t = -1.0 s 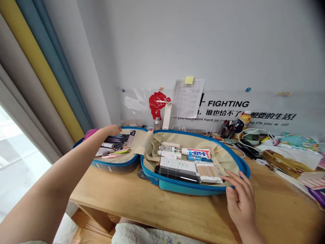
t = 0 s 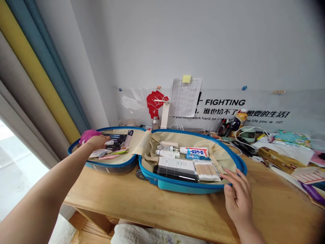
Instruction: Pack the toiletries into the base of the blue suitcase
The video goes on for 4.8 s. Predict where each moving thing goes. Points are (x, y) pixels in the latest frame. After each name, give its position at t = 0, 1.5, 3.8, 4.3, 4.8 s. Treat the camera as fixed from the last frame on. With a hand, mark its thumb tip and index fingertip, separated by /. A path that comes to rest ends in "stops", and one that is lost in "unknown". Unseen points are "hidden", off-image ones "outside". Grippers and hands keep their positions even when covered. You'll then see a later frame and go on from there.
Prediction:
small white tube: (109, 142) (167, 140) stops
left hand: (105, 144)/(109, 141) (164, 138)/(168, 137) (135, 136)/(134, 134) (189, 145)/(187, 151) (185, 145)/(184, 147)

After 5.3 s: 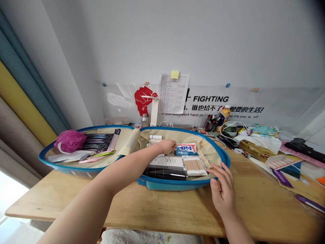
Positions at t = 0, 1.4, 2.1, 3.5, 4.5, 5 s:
left hand: (173, 149)/(174, 149) (178, 137)/(181, 142) (178, 142)/(177, 141) (171, 137)/(174, 139) (174, 154)/(176, 153) (174, 155)/(176, 156)

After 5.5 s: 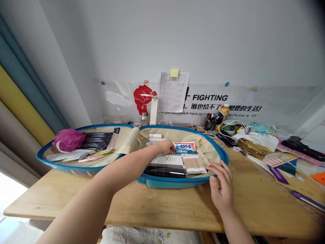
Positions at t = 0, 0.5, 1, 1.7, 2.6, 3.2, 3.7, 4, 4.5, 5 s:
pink and green slim packet: (91, 158) (91, 158) (91, 158) (96, 155) (121, 126) (160, 149) (159, 152) (155, 152) stops
left hand: (170, 154)/(173, 152) (173, 153)/(173, 152) (176, 145)/(175, 142) (101, 150)/(107, 149) (128, 126)/(126, 126) (157, 152)/(159, 151) (153, 154)/(159, 152) (154, 144)/(156, 143) (102, 150)/(108, 147) (101, 153)/(105, 153)

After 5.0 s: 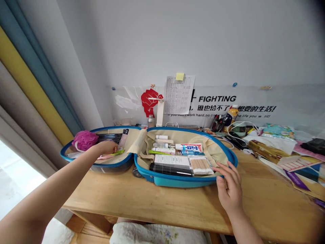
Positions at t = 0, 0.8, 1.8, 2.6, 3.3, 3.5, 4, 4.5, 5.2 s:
green and pink slim packet: (111, 155) (169, 153) (168, 155) (167, 155) (168, 156) (168, 156) (164, 155) stops
left hand: (113, 153)/(116, 153) (162, 151)/(163, 151) (155, 157)/(156, 152) (154, 155)/(157, 154) (160, 156)/(165, 157) (161, 156)/(164, 157) (134, 135)/(138, 136) (110, 153)/(115, 151) (115, 150)/(114, 148)

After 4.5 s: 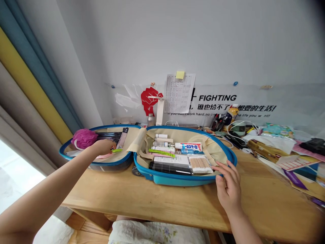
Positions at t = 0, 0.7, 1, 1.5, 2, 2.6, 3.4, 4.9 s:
lime green slim packet: (116, 150) (118, 145) (132, 132) (172, 160) (170, 158) (171, 159) (171, 160) (167, 160)
left hand: (110, 152)/(115, 150) (115, 148)/(114, 146) (134, 135)/(133, 134) (169, 160)/(171, 156) (166, 160)/(169, 155) (166, 161)/(173, 154) (166, 163)/(173, 156) (129, 135)/(132, 131)

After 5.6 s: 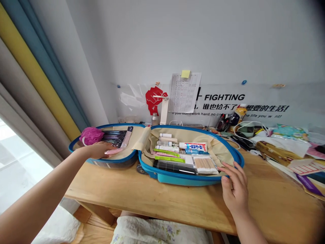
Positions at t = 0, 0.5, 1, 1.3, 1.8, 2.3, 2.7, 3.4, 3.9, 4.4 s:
round pink puff: (113, 151) (133, 133) (154, 148) (168, 159) (169, 159) (170, 161) stops
magenta mesh bath pouf: (91, 136) (91, 136) (91, 136) (91, 136) (91, 136) (91, 136) (91, 136) (98, 128) (191, 132) (209, 145)
left hand: (109, 155)/(116, 149) (132, 134)/(135, 131) (164, 153)/(172, 150) (171, 155)/(170, 153) (172, 163)/(172, 149) (170, 170)/(175, 152) (151, 140)/(153, 131) (97, 126)/(92, 124) (183, 132)/(183, 124) (208, 150)/(204, 140)

